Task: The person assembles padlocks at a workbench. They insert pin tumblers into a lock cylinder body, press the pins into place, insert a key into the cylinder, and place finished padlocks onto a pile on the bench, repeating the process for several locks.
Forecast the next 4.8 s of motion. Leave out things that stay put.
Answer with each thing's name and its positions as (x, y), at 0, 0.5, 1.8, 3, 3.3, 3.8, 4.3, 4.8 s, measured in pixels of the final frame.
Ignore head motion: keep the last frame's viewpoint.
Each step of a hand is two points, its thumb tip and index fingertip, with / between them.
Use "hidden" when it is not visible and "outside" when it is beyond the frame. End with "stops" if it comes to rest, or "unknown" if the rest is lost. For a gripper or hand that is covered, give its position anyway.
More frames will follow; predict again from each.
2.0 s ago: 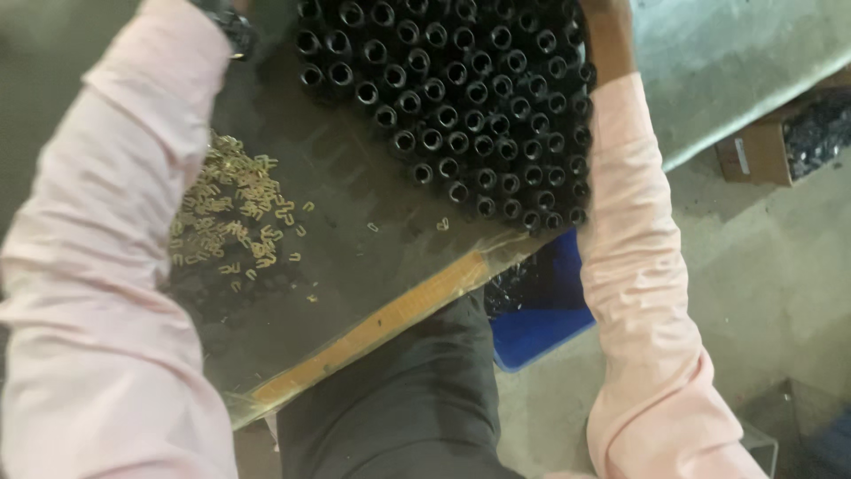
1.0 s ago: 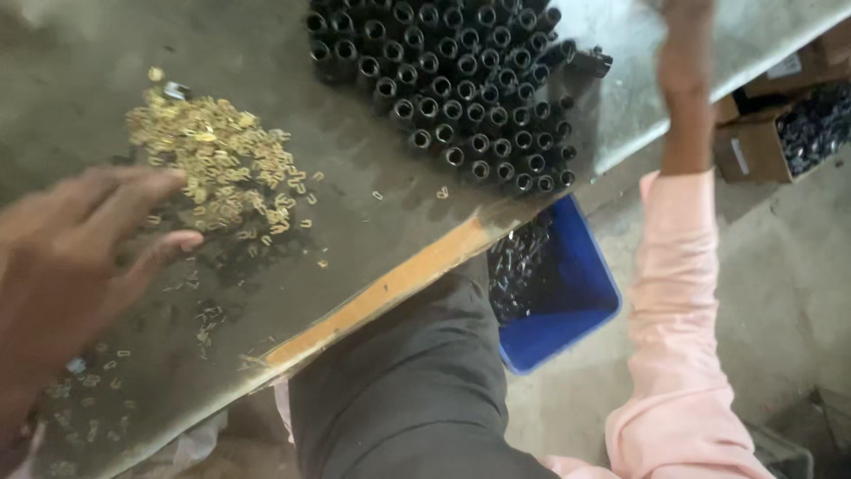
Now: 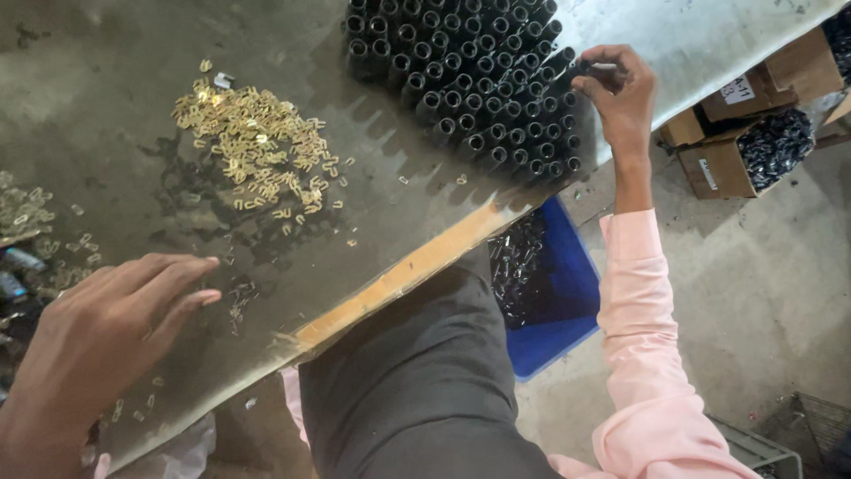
silver lock cylinder with keys: hidden hidden hidden hidden (180, 344) (187, 350) (388, 351) (408, 313)
heap of keyed lock cylinders: hidden hidden hidden (54, 297) (105, 298) (81, 314) stops
left hand: (211, 300)/(208, 262) (209, 270)/(200, 238) (271, 275)/(298, 242) (39, 251)/outside (140, 298)/(27, 278) (201, 344)/(176, 344) (314, 328)/(302, 319) (347, 335)/(344, 320)
right hand: (577, 79)/(589, 54) (611, 74)/(612, 51) (393, 328)/(377, 311) (334, 384)/(312, 369) (345, 385)/(325, 370) (325, 375)/(299, 357) (368, 364)/(355, 352) (411, 319)/(402, 312)

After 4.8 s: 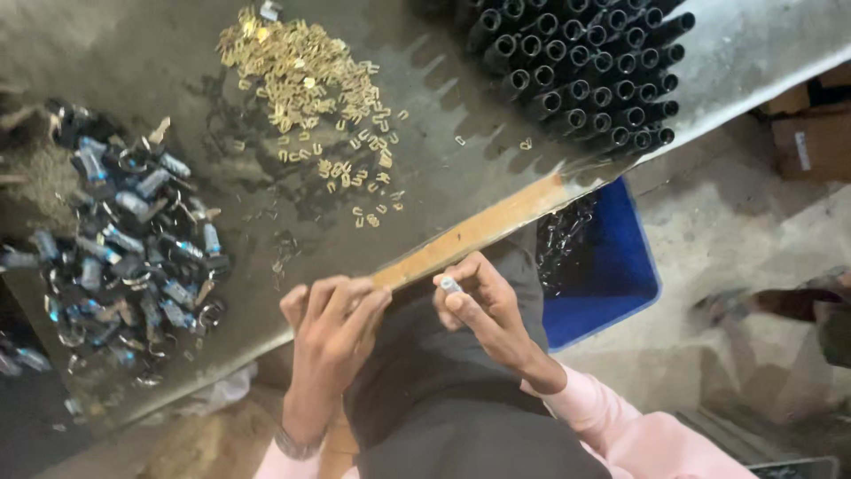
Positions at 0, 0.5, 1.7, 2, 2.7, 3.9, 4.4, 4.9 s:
black tubular lock housing: (658, 138) (658, 138) (658, 138) (658, 138) (696, 158) (432, 284) (461, 304) (454, 307)
silver lock cylinder with keys: (451, 286) (436, 285) (434, 284) (440, 300) (422, 268) (378, 260) (436, 308) (423, 314)
left hand: (386, 302)/(384, 288) (407, 291)/(399, 267) (419, 291)/(412, 280) (438, 302)/(433, 283) (414, 286)/(422, 253) (372, 282)/(362, 275) (344, 288)/(327, 268) (231, 236)/(232, 211)
right hand: (453, 293)/(444, 283) (441, 299)/(437, 282) (437, 300)/(443, 282) (464, 307)/(464, 288) (700, 152)/(710, 138) (413, 301)/(392, 262) (424, 334)/(420, 307) (417, 343)/(414, 310)

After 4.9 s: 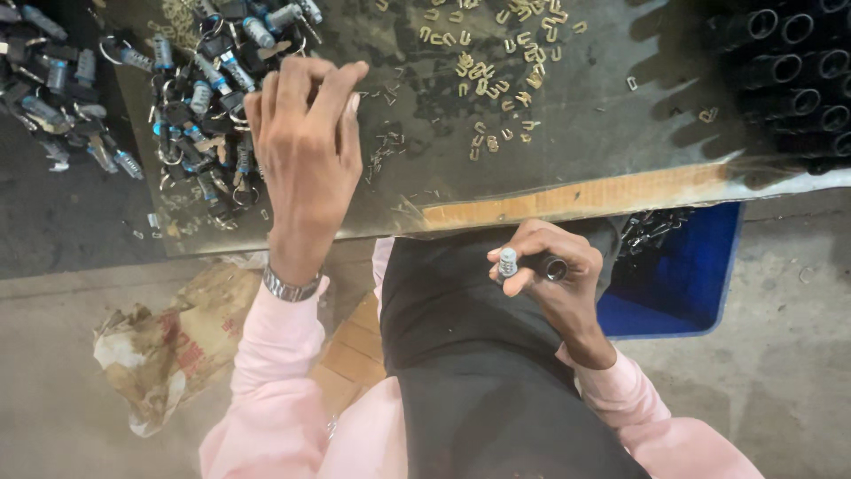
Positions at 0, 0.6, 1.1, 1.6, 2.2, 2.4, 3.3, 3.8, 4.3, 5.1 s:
black tubular lock housing: (549, 267) (560, 257) (573, 258) (561, 258) (548, 260) (551, 261) (560, 261) (560, 282) (560, 269) (578, 258)
silver lock cylinder with keys: (508, 262) (513, 255) (523, 254) (516, 253) (504, 255) (507, 255) (515, 251) (508, 264) (507, 274) (523, 256)
left hand: (345, 107)/(356, 78) (369, 113)/(396, 64) (448, 205)/(429, 141) (454, 245)/(453, 200) (469, 250)/(473, 233) (487, 251)/(487, 239) (505, 252)/(498, 243) (500, 266)/(489, 254) (491, 224)/(476, 216) (470, 233)/(465, 208)
right hand: (491, 288)/(498, 254) (501, 279)/(504, 247) (507, 280)/(515, 249) (501, 279)/(509, 250) (493, 281)/(504, 255) (494, 280)/(512, 261) (496, 275)/(517, 255) (498, 280)/(519, 255) (498, 301)/(511, 275) (513, 274)/(522, 256)

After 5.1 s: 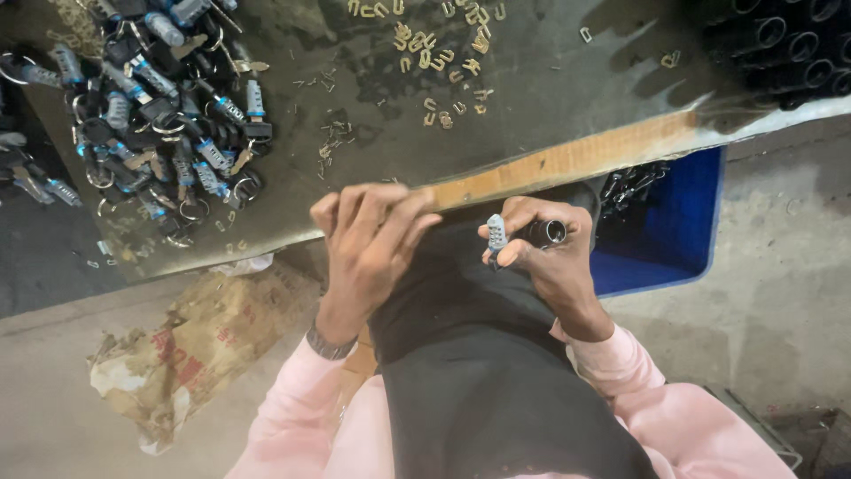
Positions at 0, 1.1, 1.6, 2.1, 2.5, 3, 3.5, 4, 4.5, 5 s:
black tubular lock housing: (547, 233) (540, 238) (543, 256) (537, 255) (557, 233) (569, 250) (558, 252) (650, 276) hidden hidden
silver lock cylinder with keys: (496, 234) (490, 235) (487, 264) (498, 255) (452, 249) (485, 249) (525, 252) (612, 262) hidden hidden
silver lock cylinder with keys: (254, 102) (254, 102) (254, 102) (254, 102) (254, 102) (254, 102) (254, 102) (254, 102) (255, 124) (539, 247)
left hand: (437, 218)/(426, 193) (476, 235)/(468, 224) (483, 268)/(483, 240) (489, 262)/(502, 248) (461, 256)/(466, 237) (473, 252)/(494, 245) (497, 260)/(499, 250) (467, 257)/(468, 224) (285, 116)/(261, 107) (487, 211)/(454, 123)
right hand: (487, 255)/(495, 235) (484, 264)/(499, 239) (484, 284)/(501, 251) (482, 271)/(502, 252) (527, 248)/(542, 210) (603, 251)/(575, 224) (574, 227)/(571, 230) (684, 243)/(650, 251) (526, 242)/(544, 218) (528, 246)/(502, 244)

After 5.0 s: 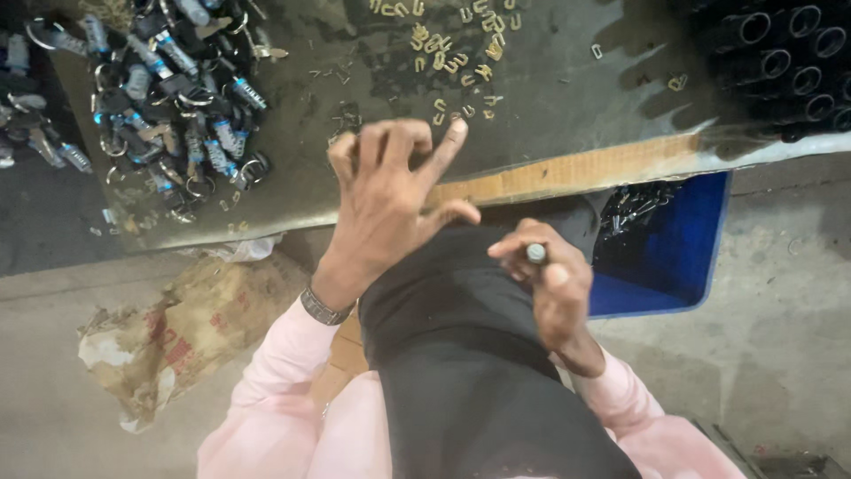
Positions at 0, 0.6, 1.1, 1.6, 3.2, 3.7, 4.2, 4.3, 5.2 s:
silver lock cylinder with keys: (535, 254) (505, 230) (507, 233) (488, 253) (523, 267) hidden hidden hidden hidden
silver lock cylinder with keys: hidden hidden hidden hidden hidden hidden hidden (264, 80) (522, 255)
left hand: (486, 213)/(461, 125) (459, 240)/(454, 227) (496, 231)/(495, 222) (491, 262)/(491, 240) (503, 273)/(516, 267) (249, 98)/(225, 68) unknown
right hand: (524, 253)/(499, 249) (510, 245)/(516, 226) (506, 252)/(514, 238) (724, 180)/(753, 175) (547, 245)/(537, 267) (667, 253)/(688, 231) (445, 255)/(456, 207) (451, 251)/(473, 201) (515, 256)/(504, 252)

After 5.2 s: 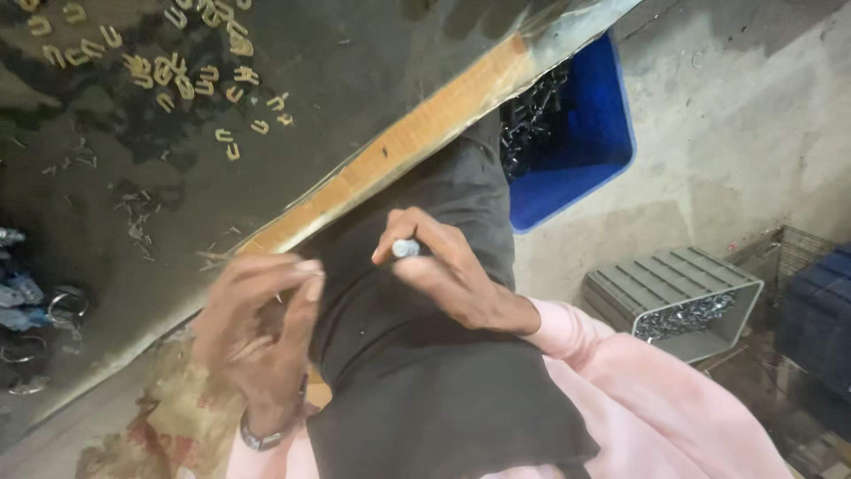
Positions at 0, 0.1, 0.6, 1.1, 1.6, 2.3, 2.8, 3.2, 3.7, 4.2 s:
silver lock cylinder with keys: (406, 249) (413, 243) (428, 223) (409, 226) (408, 219) (393, 222) (403, 242) (427, 280) (366, 258) (374, 223)
left hand: (320, 271)/(307, 264) (342, 270)/(337, 252) (368, 243)/(366, 223) (360, 248)/(354, 232) (364, 245)/(358, 229) (373, 233)/(361, 229) (387, 256)/(378, 226) (421, 306)/(413, 276) (383, 266)/(372, 248) (386, 235)/(377, 210)
right hand: (398, 254)/(386, 254) (417, 243)/(392, 250) (431, 239)/(427, 221) (421, 226)/(400, 228) (424, 227)/(413, 215) (413, 229)/(412, 213) (410, 249)/(425, 233) (452, 255)/(459, 229) outside outside

